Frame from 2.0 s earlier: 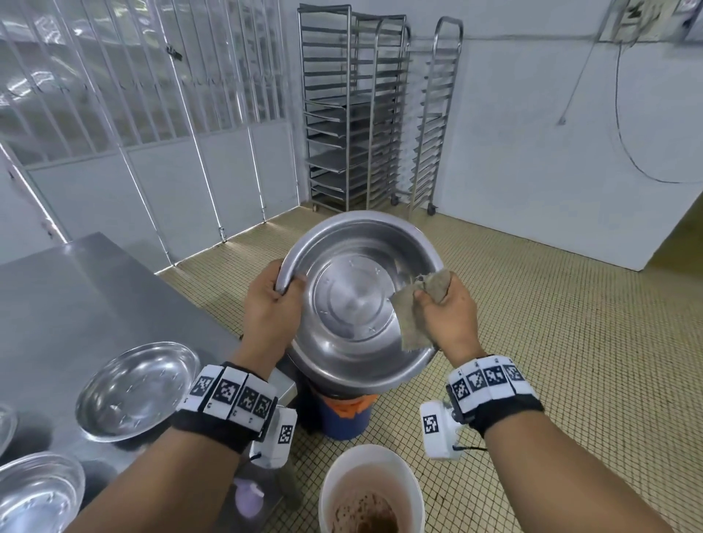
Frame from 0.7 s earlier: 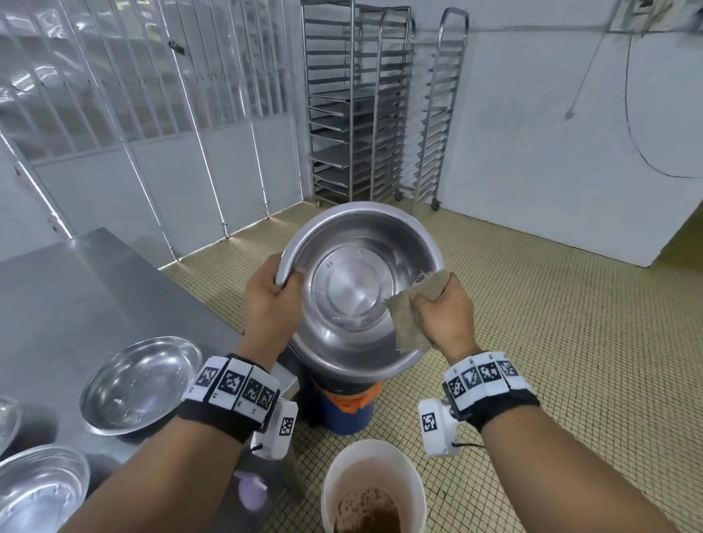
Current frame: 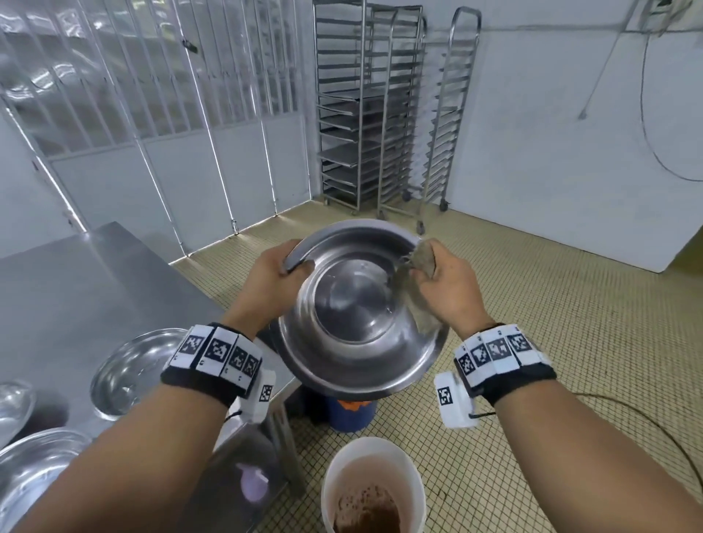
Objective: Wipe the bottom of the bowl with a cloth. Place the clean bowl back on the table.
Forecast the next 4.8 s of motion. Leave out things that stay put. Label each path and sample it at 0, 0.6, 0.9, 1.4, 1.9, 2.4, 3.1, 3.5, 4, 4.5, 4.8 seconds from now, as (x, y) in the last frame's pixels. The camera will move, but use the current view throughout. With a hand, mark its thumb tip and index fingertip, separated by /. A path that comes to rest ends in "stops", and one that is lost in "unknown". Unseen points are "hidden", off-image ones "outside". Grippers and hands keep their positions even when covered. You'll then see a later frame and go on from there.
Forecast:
large deep steel bowl: (358, 308) (334, 286) (278, 300) (166, 363) (179, 375) (215, 405) (202, 417) (184, 396) (164, 392) (157, 393) (140, 388)
brown cloth: (417, 280) (391, 311) (341, 320) (239, 344) (230, 356) (265, 376) (249, 387) (229, 368) (213, 364) (217, 353) (221, 346)
left hand: (310, 262)/(314, 268) (274, 284)/(277, 269) (208, 321)/(207, 307) (62, 393)/(64, 380) (83, 400)/(81, 383) (133, 431)/(115, 398) (131, 448)/(105, 428) (112, 429)/(90, 409) (89, 423)/(66, 400) (94, 418)/(69, 423) (168, 340)/(156, 321)
right hand: (417, 269)/(415, 264) (395, 299)/(403, 283) (347, 304)/(352, 291) (227, 327)/(232, 314) (227, 336)/(229, 335) (256, 360)/(260, 355) (241, 369)/(247, 362) (222, 353)/(230, 347) (206, 348)/(214, 344) (210, 325)/(217, 334) (204, 338)/(210, 330)

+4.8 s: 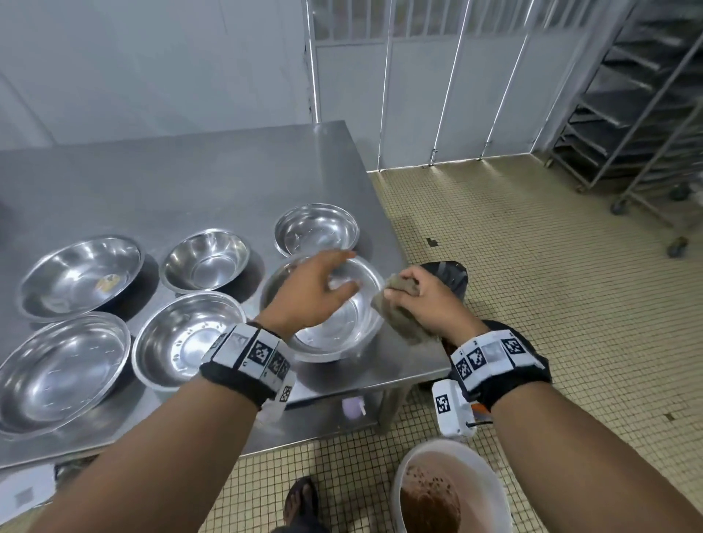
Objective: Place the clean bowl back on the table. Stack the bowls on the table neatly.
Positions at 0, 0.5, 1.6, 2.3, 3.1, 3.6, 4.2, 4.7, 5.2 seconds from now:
brown cloth: (398, 308) (437, 362) (412, 351) (403, 337) hidden hidden hidden hidden hidden
steel bowl with yellow sticker: (80, 277) (80, 277) (80, 277) (80, 277) (80, 277) (80, 277) (83, 277) (95, 276) (91, 253)
left hand: (358, 281)/(354, 253) (412, 340)/(415, 332) (382, 331)/(383, 332) (392, 367)/(390, 337) (194, 344)/(194, 343) outside (19, 303)/(17, 305) (20, 284)/(22, 288) (3, 249)/(11, 260)
right hand: (387, 291)/(394, 284) (425, 345)/(429, 342) (425, 335)/(431, 329) (413, 354)/(405, 331) (237, 324)/(243, 328) (86, 330)/(99, 325) (123, 274)/(136, 272) (135, 244)/(146, 247) (136, 221)/(147, 228)

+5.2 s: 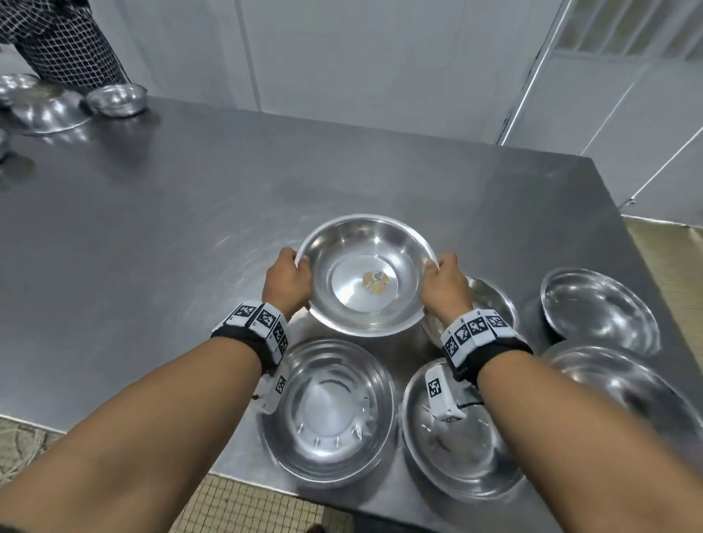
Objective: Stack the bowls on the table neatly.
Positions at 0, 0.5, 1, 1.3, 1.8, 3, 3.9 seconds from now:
steel bowl with yellow sticker: (367, 275) (499, 334) (621, 403) (626, 420) (610, 424) (617, 435) (620, 464)
left hand: (306, 253)/(303, 263) (436, 292)/(429, 298) (564, 354)/(553, 363) (576, 376)/(561, 378) (564, 386)/(545, 384) (556, 404)/(534, 371) (568, 332)/(551, 331)
right hand: (433, 260)/(434, 268) (607, 354)/(600, 358) outside outside outside outside outside

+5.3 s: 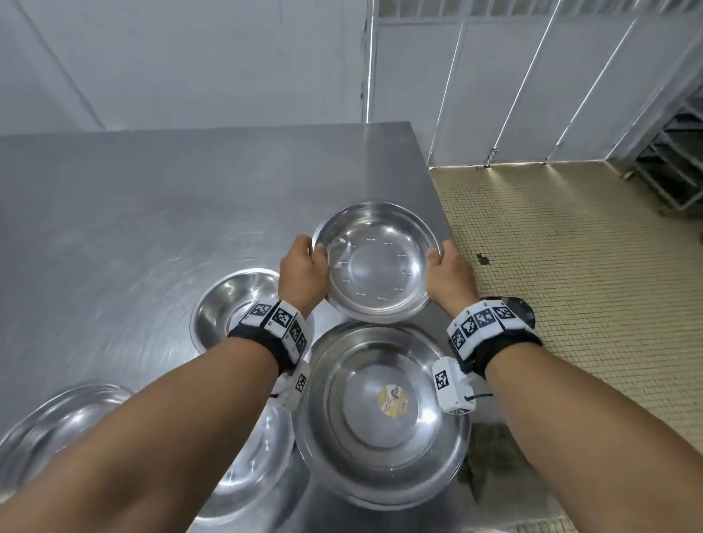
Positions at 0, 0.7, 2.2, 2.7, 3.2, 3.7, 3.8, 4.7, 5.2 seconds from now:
shallow steel bowl: (377, 262) (380, 387) (373, 436) (373, 436) (373, 436) (373, 436) (373, 436) hidden hidden
shallow steel bowl: (55, 434) (55, 434) (55, 434) (86, 458) (83, 422) (296, 389) (335, 389) (380, 411) (377, 411)
left hand: (319, 241)/(318, 254) (319, 354)/(317, 361) (165, 420)/(167, 416) outside outside (218, 362)/(225, 367) (259, 358)/(265, 369) (317, 372)/(312, 375) (317, 378)/(313, 368)
right hand: (435, 247)/(435, 260) (452, 375)/(452, 386) (238, 404)/(252, 399) (119, 410)/(150, 395) (140, 372)/(158, 366) (374, 357)/(372, 374) (413, 362)/(410, 379) (444, 393)/(450, 374) (442, 388)/(451, 379)

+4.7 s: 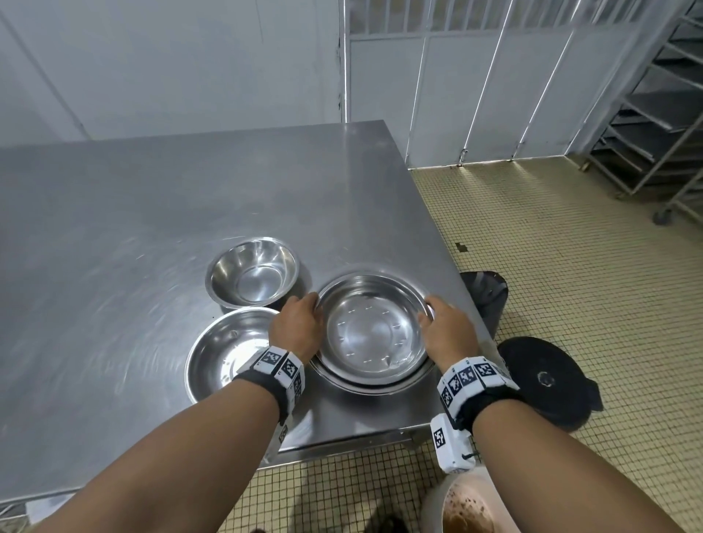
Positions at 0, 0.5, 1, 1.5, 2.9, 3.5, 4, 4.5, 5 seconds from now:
medium steel bowl: (233, 354) (233, 354) (233, 354) (218, 370) (374, 327) (356, 315) stops
small steel bowl: (253, 273) (253, 273) (253, 273) (253, 273) (253, 273) (253, 273) (253, 275) (263, 260) (352, 277)
left hand: (318, 302)/(314, 308) (319, 307)/(314, 304) (231, 317)/(229, 310) (192, 361)/(196, 356) (328, 296)/(324, 307) (284, 277)/(279, 277) (215, 286)/(201, 265) (215, 258)/(219, 246) (299, 268)/(306, 264)
right hand: (422, 311)/(426, 299) (420, 307)/(427, 303) (330, 293)/(333, 302) (264, 324)/(278, 324) (419, 308)/(420, 298) (361, 269)/(364, 276) (284, 274)/(291, 272) (302, 251)/(309, 256) (404, 269)/(398, 282)

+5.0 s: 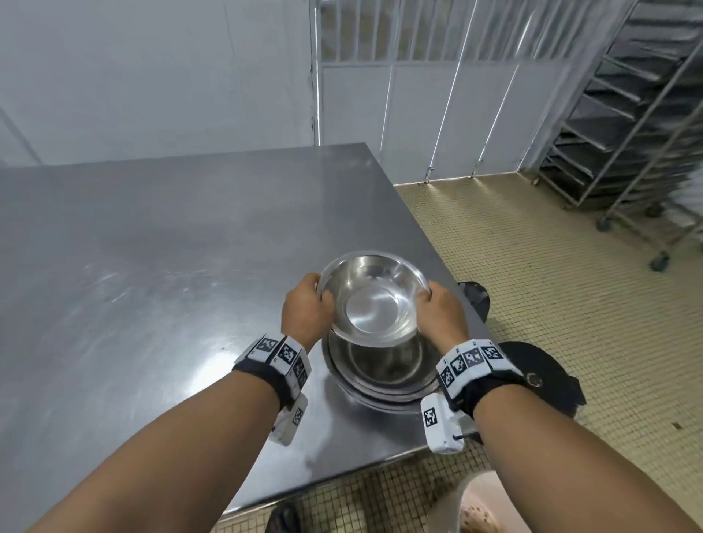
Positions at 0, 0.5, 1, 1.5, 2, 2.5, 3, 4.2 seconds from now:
large deep steel bowl: (384, 363) (384, 363) (384, 363) (392, 358) (416, 411) outside outside (335, 489)
small steel bowl: (372, 298) (395, 345) (390, 344) (390, 350) (409, 393) (454, 524) outside (334, 475)
left hand: (323, 292)/(329, 288) (354, 336)/(348, 336) (343, 317)/(324, 311) (341, 318)/(330, 336) (356, 371)/(341, 385) (396, 524)/outside outside (302, 482)/(292, 481)
right hand: (425, 287)/(418, 300) (446, 337)/(443, 336) (441, 320)/(451, 315) (440, 327)/(455, 339) (468, 359)/(477, 367) (519, 480)/(515, 478) outside (365, 460)/(378, 451)

